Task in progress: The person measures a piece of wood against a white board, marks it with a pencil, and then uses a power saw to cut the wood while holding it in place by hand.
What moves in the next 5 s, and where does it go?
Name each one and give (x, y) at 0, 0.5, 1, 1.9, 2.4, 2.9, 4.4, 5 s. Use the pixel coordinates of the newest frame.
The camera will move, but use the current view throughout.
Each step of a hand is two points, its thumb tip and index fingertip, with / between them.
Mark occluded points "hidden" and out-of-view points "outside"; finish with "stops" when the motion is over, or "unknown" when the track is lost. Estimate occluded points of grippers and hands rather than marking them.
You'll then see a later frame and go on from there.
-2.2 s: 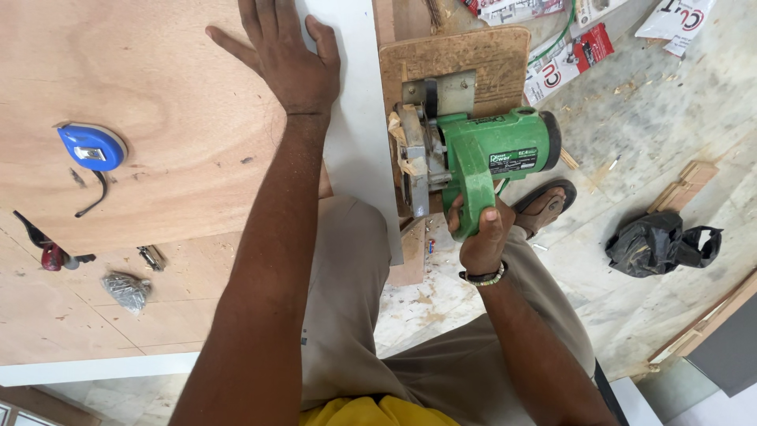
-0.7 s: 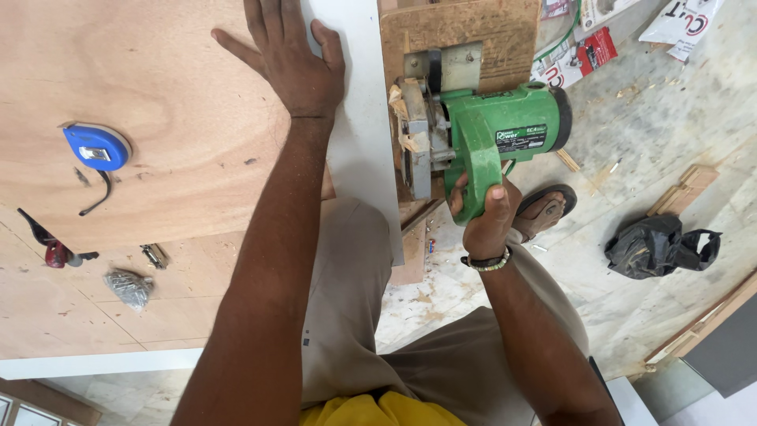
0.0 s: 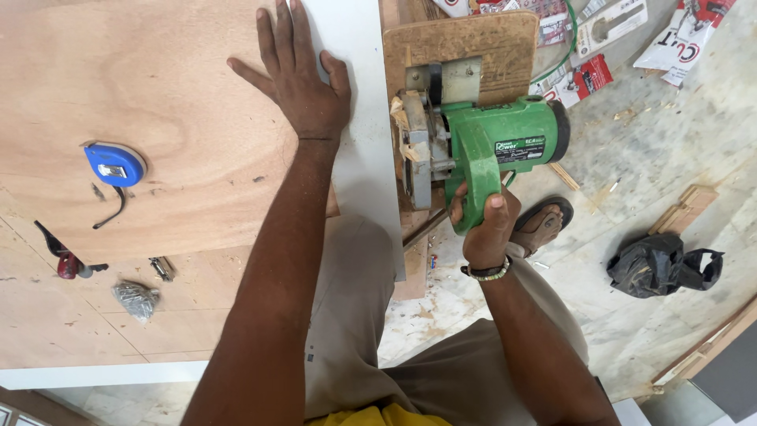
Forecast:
green power saw with wooden base plate: (473, 125) (473, 117) (475, 106) (474, 82) (467, 75) (468, 75) (470, 47) (471, 34)
left hand: (323, 54)/(293, 4) (323, 55)/(293, 5) (323, 54)/(292, 3) (323, 55)/(293, 4) (323, 48)/outside (354, 30)/(325, 15) (354, 37)/outside (354, 38)/outside
right hand: (504, 198)/(462, 189) (506, 189)/(463, 182) (509, 176)/(464, 171) (513, 152)/(464, 150) (515, 138)/(466, 135) (573, 135)/(505, 135) (575, 107)/(507, 114) (584, 95)/(512, 100)

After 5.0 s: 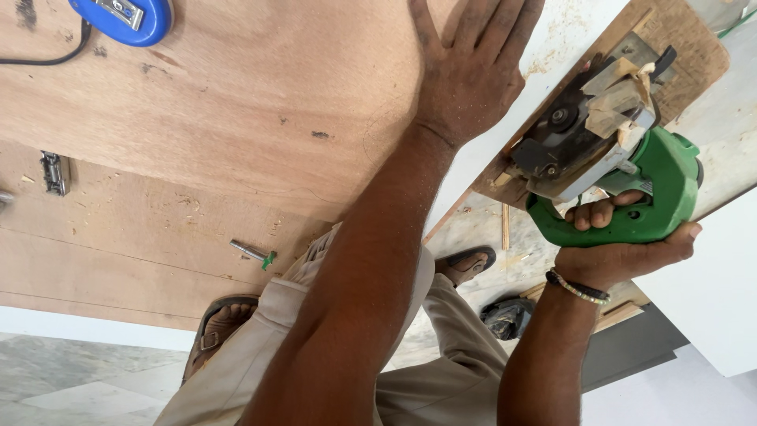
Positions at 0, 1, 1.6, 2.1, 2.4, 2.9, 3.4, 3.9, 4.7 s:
green power saw with wooden base plate: (620, 137) (637, 124) (645, 114) (658, 100) (677, 94) outside outside outside (561, 212)
left hand: (507, 60)/outside (502, 53)/outside (502, 56)/outside (504, 60)/outside (512, 53)/outside (496, 54)/outside (491, 56)/outside (486, 55)/outside (484, 52)/outside
right hand: (698, 248)/(621, 210) (711, 238)/(631, 200) (722, 231)/(643, 194) (738, 220)/(655, 185) (754, 215)/(665, 181) (729, 199)/(654, 170) (738, 194)/(661, 158) outside/(713, 107) (504, 242)/(503, 239)

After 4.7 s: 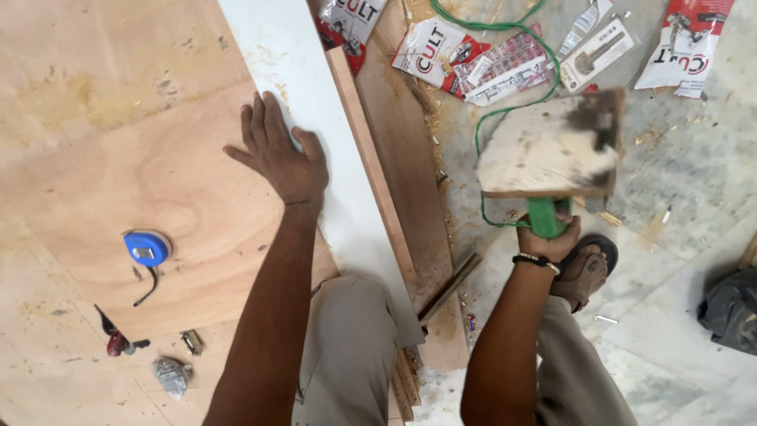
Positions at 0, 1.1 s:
green power saw with wooden base plate: (550, 154) (550, 201)
left hand: (297, 129)/(266, 97) (328, 123)/(274, 98)
right hand: (582, 216)/(573, 214) (421, 257)/(423, 243)

